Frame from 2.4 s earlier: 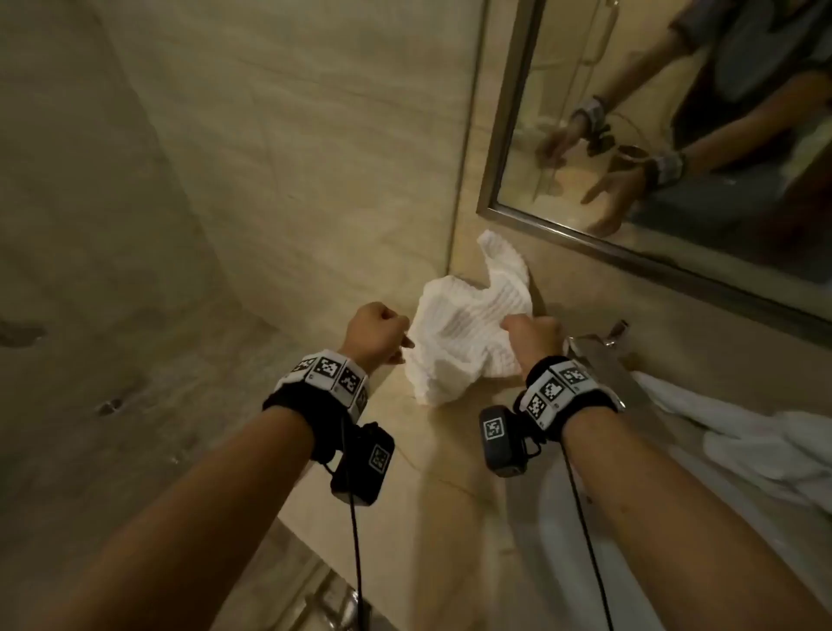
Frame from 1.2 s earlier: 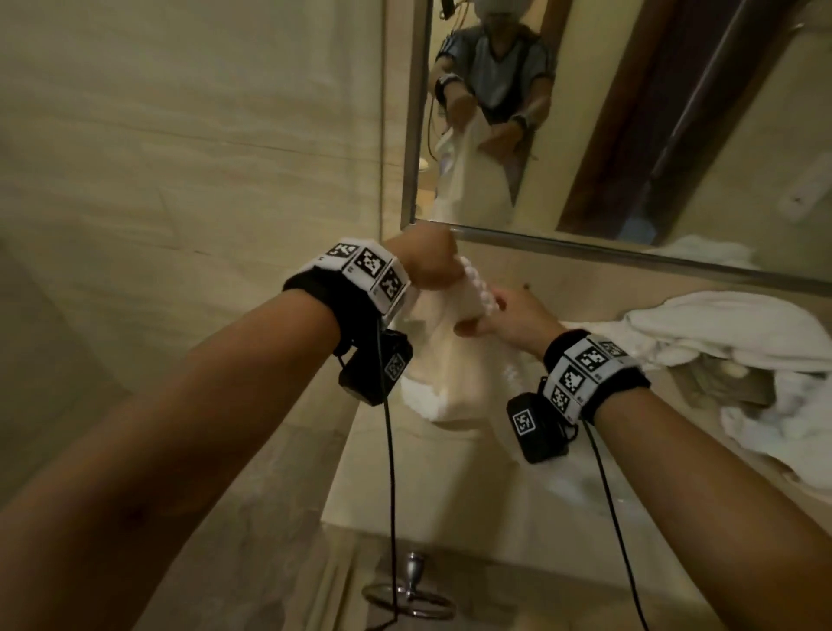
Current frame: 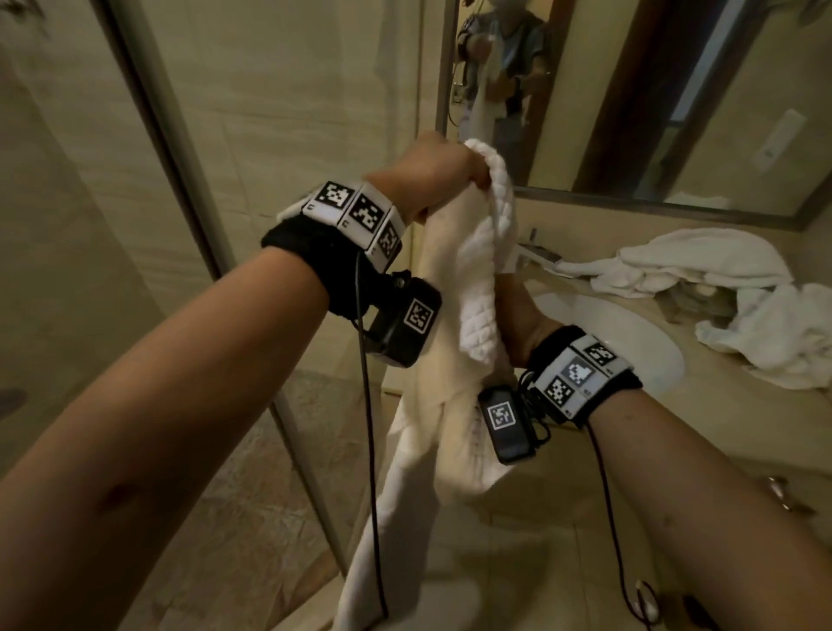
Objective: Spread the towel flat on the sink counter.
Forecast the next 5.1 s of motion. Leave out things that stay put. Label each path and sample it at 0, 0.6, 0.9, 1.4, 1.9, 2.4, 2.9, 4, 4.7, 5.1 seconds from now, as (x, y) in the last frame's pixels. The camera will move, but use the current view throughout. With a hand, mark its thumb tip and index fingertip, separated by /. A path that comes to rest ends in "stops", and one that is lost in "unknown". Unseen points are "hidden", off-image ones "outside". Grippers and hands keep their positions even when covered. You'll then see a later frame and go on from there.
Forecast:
white textured towel: (449, 364) (445, 397) (449, 369) (450, 353) (457, 354) (456, 368) (464, 393) (457, 364) (458, 322) (453, 314)
left hand: (484, 177)/(473, 178) (411, 314)/(402, 318) (410, 266)/(406, 269) (421, 271)/(427, 258) (448, 313)/(441, 300) (446, 308)/(446, 306) (418, 331)/(418, 328) (411, 292)/(406, 297) (430, 228)/(425, 233) (424, 242)/(420, 248)
right hand: (470, 289)/(463, 301) (511, 341)/(515, 348) (506, 305)/(513, 307) (490, 282)/(493, 274) (469, 285)/(479, 280) (492, 342)/(499, 342) (485, 339)/(495, 345) (500, 312)/(513, 312) (490, 271)/(498, 262) (482, 278)/(489, 270)

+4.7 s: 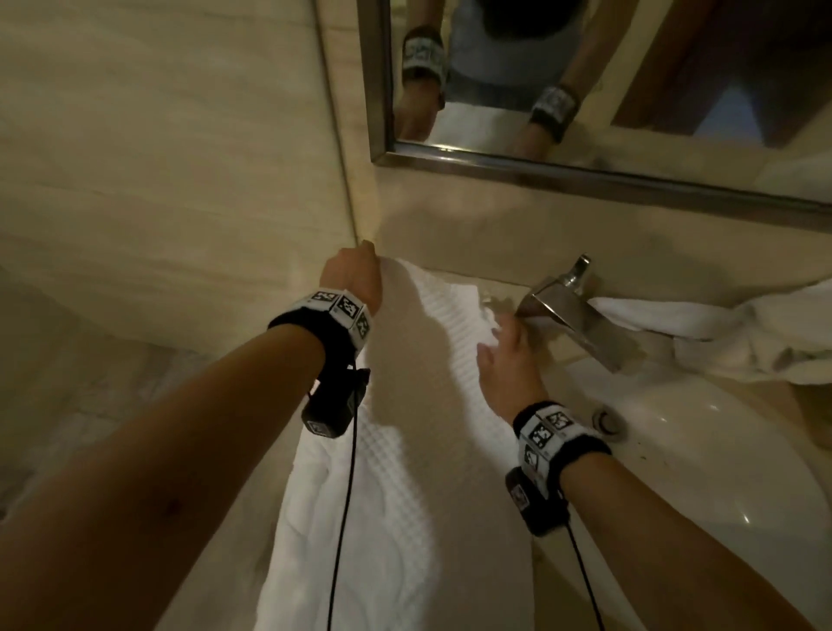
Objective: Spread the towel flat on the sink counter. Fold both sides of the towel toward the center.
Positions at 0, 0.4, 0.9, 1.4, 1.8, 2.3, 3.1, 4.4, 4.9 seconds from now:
white textured towel: (416, 462) (415, 414) (422, 393) (422, 411) (422, 428) (430, 467) (422, 493) (408, 471) (405, 386)
left hand: (369, 256)/(363, 258) (369, 259)/(365, 265) (379, 252)/(375, 255) (434, 306)/(406, 270) (435, 321)/(417, 284) (436, 370)/(417, 328) (395, 430)/(382, 382) (392, 379)/(384, 337) (383, 265)/(377, 258)
right hand: (484, 344)/(503, 317) (472, 334)/(487, 311) (466, 311)/(483, 283) (444, 313)/(472, 281) (442, 324)/(467, 294) (439, 345)/(462, 307) (418, 450)/(449, 399) (424, 379)/(442, 344) (392, 295)/(401, 265)

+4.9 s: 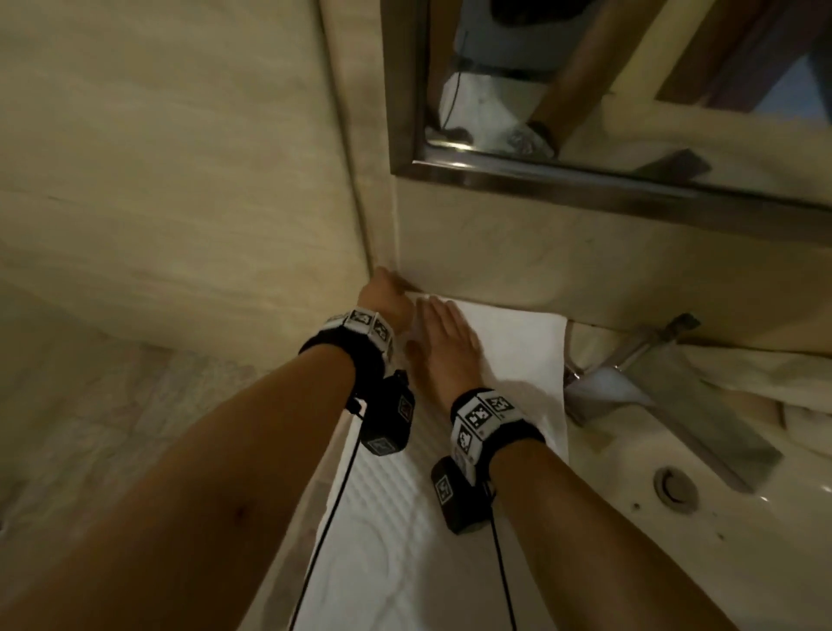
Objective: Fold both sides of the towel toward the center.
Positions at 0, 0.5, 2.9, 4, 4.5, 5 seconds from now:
white textured towel: (429, 455) (420, 462) (462, 487) (441, 467) stops
left hand: (401, 296)/(394, 285) (424, 332)/(411, 321) (494, 309)/(488, 312) (400, 300)/(397, 282) (408, 295)/(392, 298) (397, 300)/(390, 273)
right hand: (413, 335)/(424, 295) (412, 343)/(415, 304) (486, 338)/(521, 317) (522, 351)/(546, 324) (534, 323)/(553, 324) (536, 336)/(572, 317)

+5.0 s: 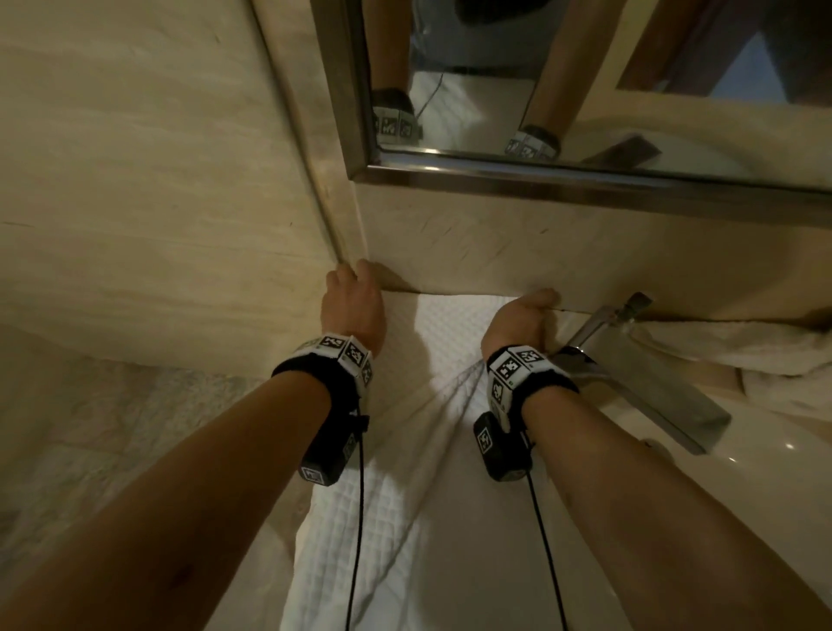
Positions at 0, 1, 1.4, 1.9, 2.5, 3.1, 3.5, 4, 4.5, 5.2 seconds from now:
white textured towel: (422, 455) (413, 542) (404, 537) (456, 577) (432, 580) (421, 620) outside outside outside outside
left hand: (370, 302)/(362, 276) (351, 473)/(330, 425) (364, 457)/(345, 445) (468, 558)/(455, 516) (400, 548)/(419, 533) outside outside outside outside outside
right hand: (505, 326)/(539, 305) (439, 430)/(433, 371) (446, 407)/(431, 368) (531, 393)/(524, 387) (457, 446)/(446, 426) (380, 553)/(413, 477) (384, 561)/(414, 495) outside outside outside

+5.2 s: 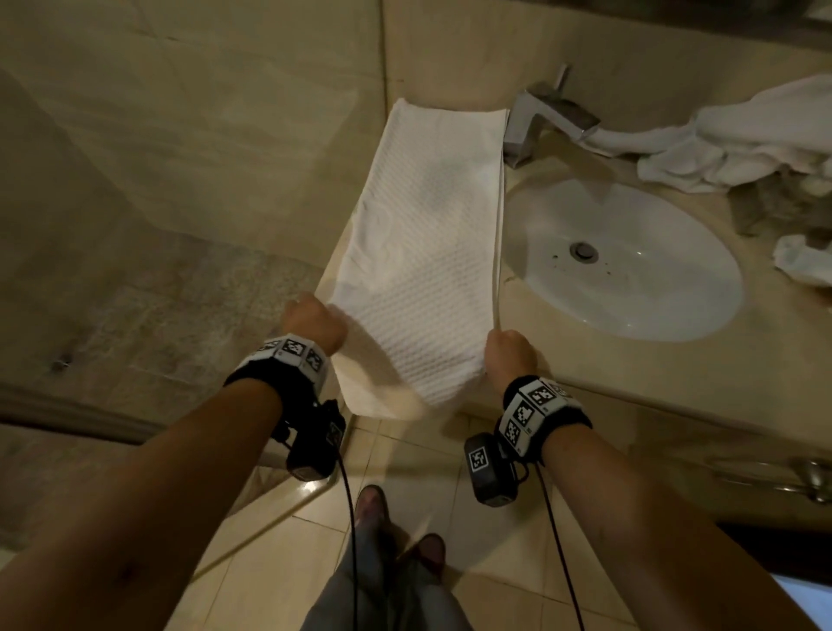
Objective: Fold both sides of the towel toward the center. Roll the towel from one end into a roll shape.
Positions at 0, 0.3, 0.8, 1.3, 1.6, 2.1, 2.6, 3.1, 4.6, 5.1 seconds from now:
white textured towel: (426, 260) (425, 255) (424, 250) (418, 260) (424, 251) (424, 238) (424, 239) (424, 229) (406, 273) (398, 295)
left hand: (333, 315)/(312, 309) (349, 321)/(334, 327) (341, 302)/(335, 315) (324, 286)/(314, 289) (355, 242)/(331, 241) (369, 153)/(361, 175) (373, 168)/(358, 178) (380, 154)/(368, 160) (336, 390)/(318, 355) (315, 425)/(298, 408)
right hand: (506, 335)/(497, 343) (485, 341)/(486, 349) (473, 336)/(496, 330) (468, 322)/(484, 324) (477, 266)/(488, 282) (481, 208)/(492, 215) (489, 209)/(500, 213) (496, 184)/(501, 194) (440, 409)/(443, 400) (434, 441)/(450, 439)

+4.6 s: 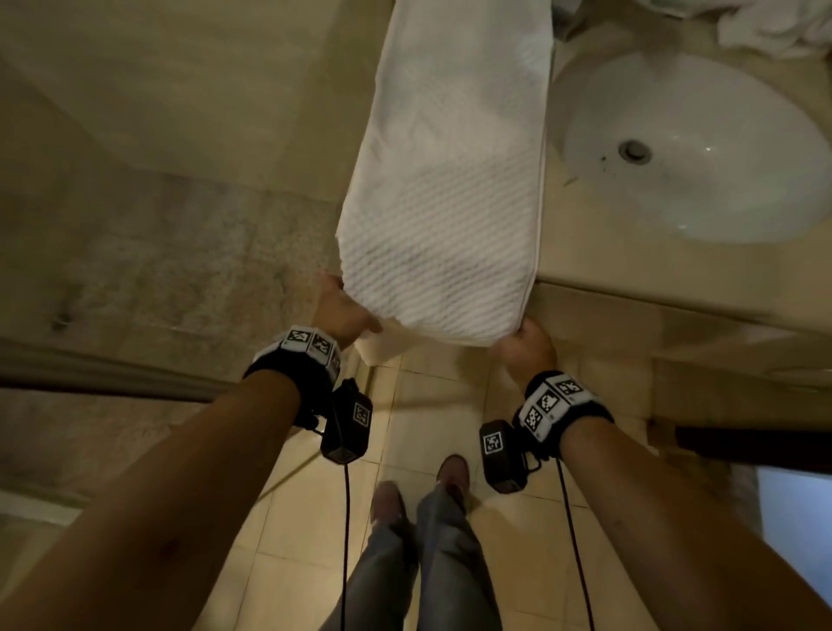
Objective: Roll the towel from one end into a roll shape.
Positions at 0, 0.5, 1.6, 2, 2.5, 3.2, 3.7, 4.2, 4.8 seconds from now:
white textured towel: (449, 182) (442, 210) (441, 187) (441, 181) (441, 178) (447, 164) (446, 155) (450, 137) (462, 124)
left hand: (379, 325)/(352, 288) (361, 365)/(338, 348) (340, 326)/(343, 340) (342, 324)/(341, 318) (343, 338)/(345, 321) (361, 283)/(334, 283) (342, 311)/(360, 274) (361, 260)/(354, 260) (369, 220)/(333, 216)
right hand: (493, 338)/(494, 329) (491, 373)/(505, 369) (490, 359)/(493, 361) (494, 356)/(500, 345) (497, 375)/(490, 349) (500, 307)/(510, 329) (486, 316)/(483, 323) (500, 285)/(500, 293) (515, 234)/(516, 239)

